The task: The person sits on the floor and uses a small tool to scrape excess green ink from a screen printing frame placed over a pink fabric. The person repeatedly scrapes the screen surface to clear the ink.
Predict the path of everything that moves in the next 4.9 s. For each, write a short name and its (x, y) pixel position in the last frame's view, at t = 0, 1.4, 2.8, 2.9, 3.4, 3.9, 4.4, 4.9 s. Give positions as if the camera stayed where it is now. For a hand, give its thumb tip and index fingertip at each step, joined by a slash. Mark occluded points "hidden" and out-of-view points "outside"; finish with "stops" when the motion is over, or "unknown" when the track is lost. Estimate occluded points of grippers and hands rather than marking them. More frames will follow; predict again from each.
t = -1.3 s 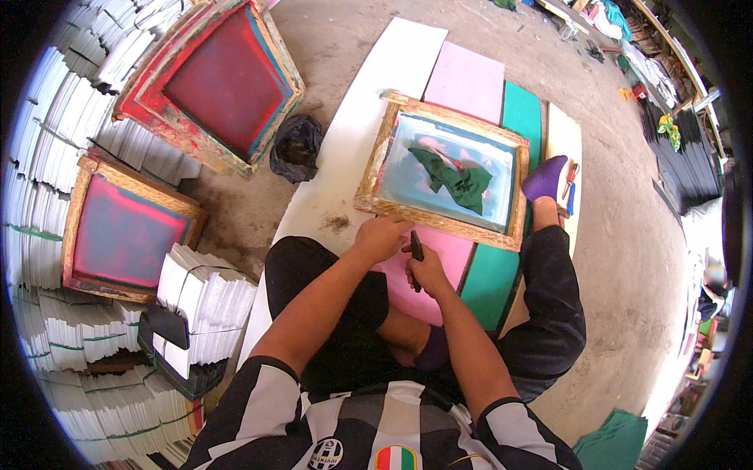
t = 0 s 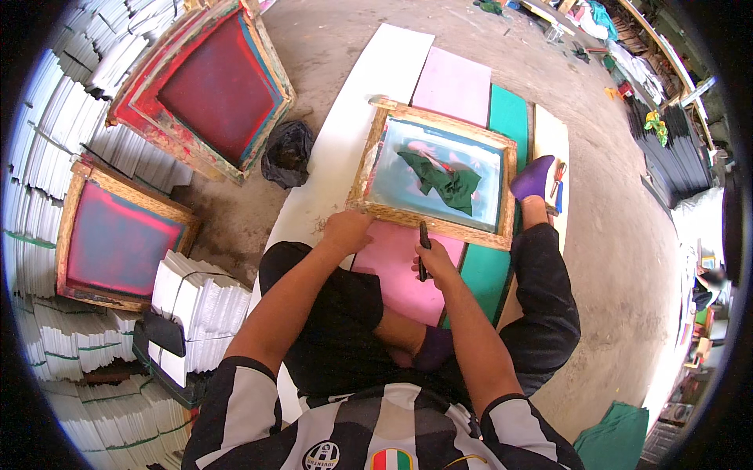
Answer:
black-handled pliers: (424, 244) (411, 254) (425, 245) (426, 243) (428, 241) (427, 241) (403, 258) (435, 242)
left hand: (371, 240)/(365, 225) (396, 239)/(400, 230) (371, 235)/(362, 224) (380, 240)/(372, 231) (388, 247)/(379, 238) (388, 243)/(380, 238) (389, 239)/(388, 236) (382, 241)/(377, 241)
right hand: (416, 246)/(419, 248) (407, 263)/(408, 258) (417, 245)/(417, 248) (419, 244)/(419, 247) (419, 239)/(419, 240) (418, 245)/(420, 248) (397, 264)/(396, 259) (430, 236)/(429, 244)

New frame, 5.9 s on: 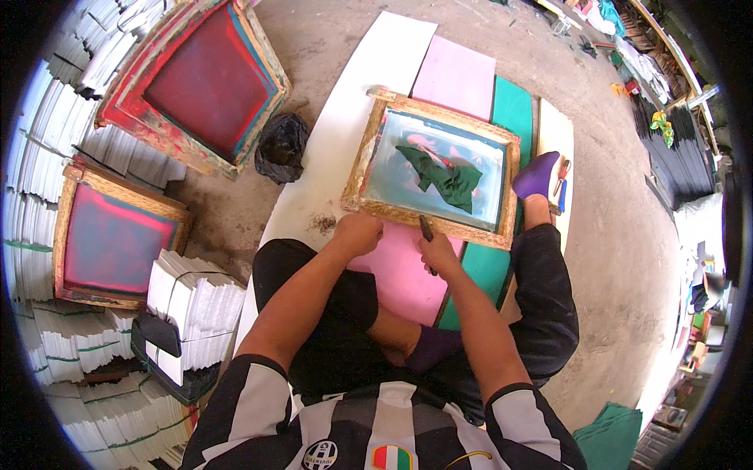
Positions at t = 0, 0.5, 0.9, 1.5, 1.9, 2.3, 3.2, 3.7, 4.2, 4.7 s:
black-handled pliers: (427, 236) (383, 242) (349, 238) (404, 244) (410, 240) (407, 236) (409, 243) (389, 248) (406, 243) (417, 237)
left hand: (375, 235)/(373, 235) (363, 225)/(360, 229) (335, 220)/(332, 225) (324, 227)/(315, 219) (372, 230)/(358, 222) (374, 235)/(363, 231) (380, 232)/(375, 226) (376, 230)/(379, 224) (331, 218)/(326, 215) (323, 219)/(322, 217)
right hand: (418, 239)/(423, 241) (382, 249)/(388, 251) (349, 249)/(355, 247) (395, 247)/(398, 251) (401, 243)/(405, 247) (400, 241)/(404, 243) (398, 257)/(400, 249) (381, 261)/(381, 255) (399, 243)/(399, 244) (408, 241)/(409, 239)

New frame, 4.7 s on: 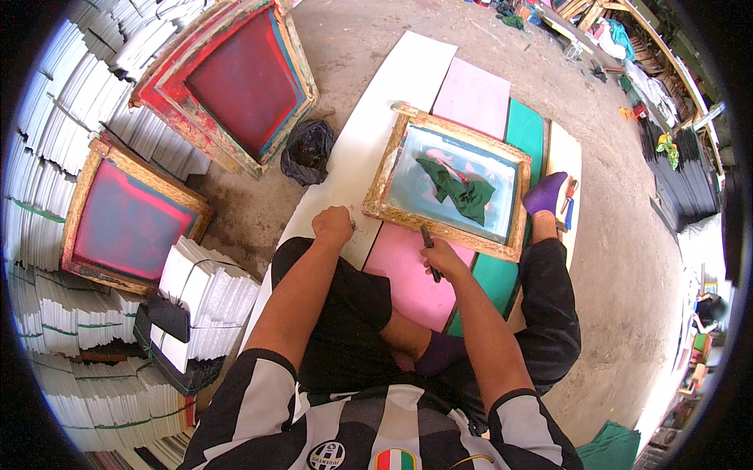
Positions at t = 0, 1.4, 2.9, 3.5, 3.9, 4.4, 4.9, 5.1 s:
black-handled pliers: (429, 247) (408, 259) (427, 244) (425, 252) (430, 250) (441, 250) (429, 247) (430, 256)
left hand: (342, 224)/(340, 222) (393, 242)/(389, 239) (376, 233)/(359, 228) (387, 229)/(372, 231) (388, 230)/(371, 231) (393, 227)/(375, 232) stops
right hand: (421, 250)/(422, 249) (400, 266)/(399, 265) (422, 249)/(423, 249) (418, 254)/(420, 252) (422, 248)/(424, 253) (430, 246)/(436, 247) (423, 253)/(429, 253) (421, 261)/(422, 259)

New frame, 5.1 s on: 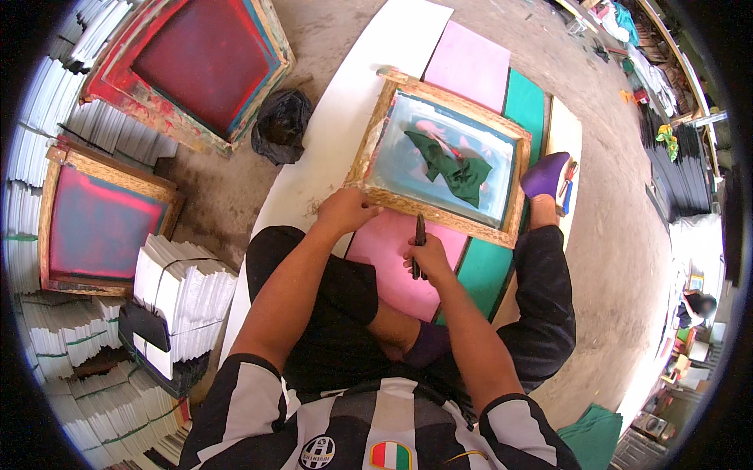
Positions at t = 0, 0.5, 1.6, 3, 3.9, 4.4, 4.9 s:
black-handled pliers: (420, 239) (432, 235) (423, 227) (341, 227) (419, 228) stops
left hand: (379, 211)/(365, 211) (381, 210)/(361, 214) (381, 210)/(366, 210) (330, 202)/(321, 206) (347, 200)/(338, 197) (349, 201)/(343, 198) (357, 200)/(347, 198)
right hand: (410, 244)/(412, 241) (422, 234)/(422, 237) (417, 232)/(424, 236) (339, 239)/(348, 242) (413, 233)/(416, 240) (416, 234)/(422, 233) (418, 240)/(420, 223)

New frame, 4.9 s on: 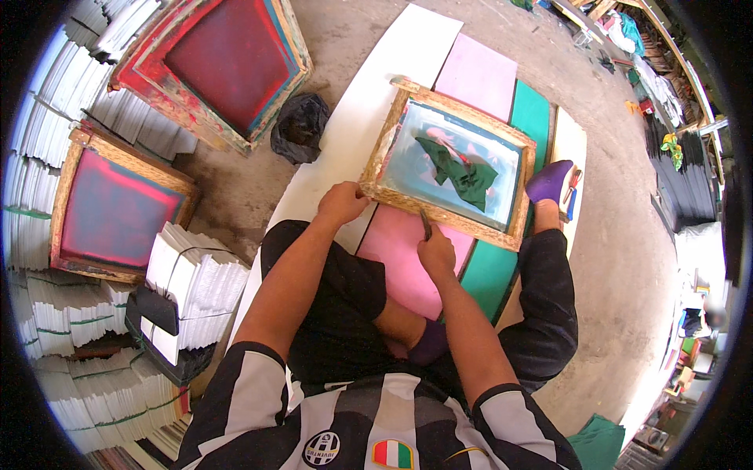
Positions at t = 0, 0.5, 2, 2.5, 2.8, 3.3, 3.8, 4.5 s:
black-handled pliers: (427, 229) (402, 236) (438, 228) (433, 227) (431, 228) (403, 240) (402, 240) (432, 228)
left hand: (369, 200)/(360, 198) (384, 219)/(389, 211) (358, 217)/(350, 208) (373, 217)/(364, 212) (372, 216)/(365, 212) (389, 224)/(395, 217) (368, 216)/(365, 215) (338, 202)/(334, 199)
right hand: (426, 241)/(429, 225) (404, 250)/(406, 239) (428, 230)/(432, 232) (435, 237)/(432, 214) (429, 241)/(431, 212) (401, 253)/(404, 243) (397, 241)/(396, 245) (423, 229)/(427, 232)

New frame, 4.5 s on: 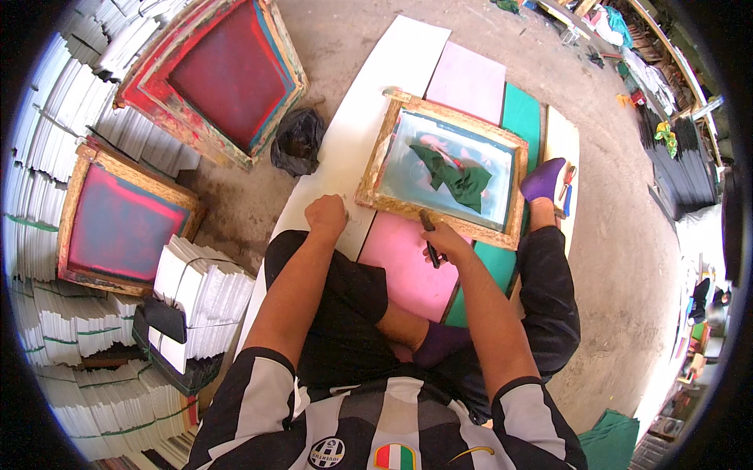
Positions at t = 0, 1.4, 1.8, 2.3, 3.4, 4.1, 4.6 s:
black-handled pliers: (429, 233) (416, 246) (438, 234) (440, 233) (390, 241) (411, 239) (416, 234)
left hand: (338, 212)/(334, 210) (374, 223)/(371, 222) (343, 214)/(338, 212) (341, 214)/(331, 211) (373, 226)/(377, 218) (352, 216)/(343, 212) (347, 217)/(329, 211)
right hand: (421, 234)/(426, 238) (407, 248)/(406, 249) (428, 229)/(431, 239) (429, 230)/(431, 238) (388, 248)/(395, 251) (402, 241)/(402, 242) (408, 236)/(409, 239)

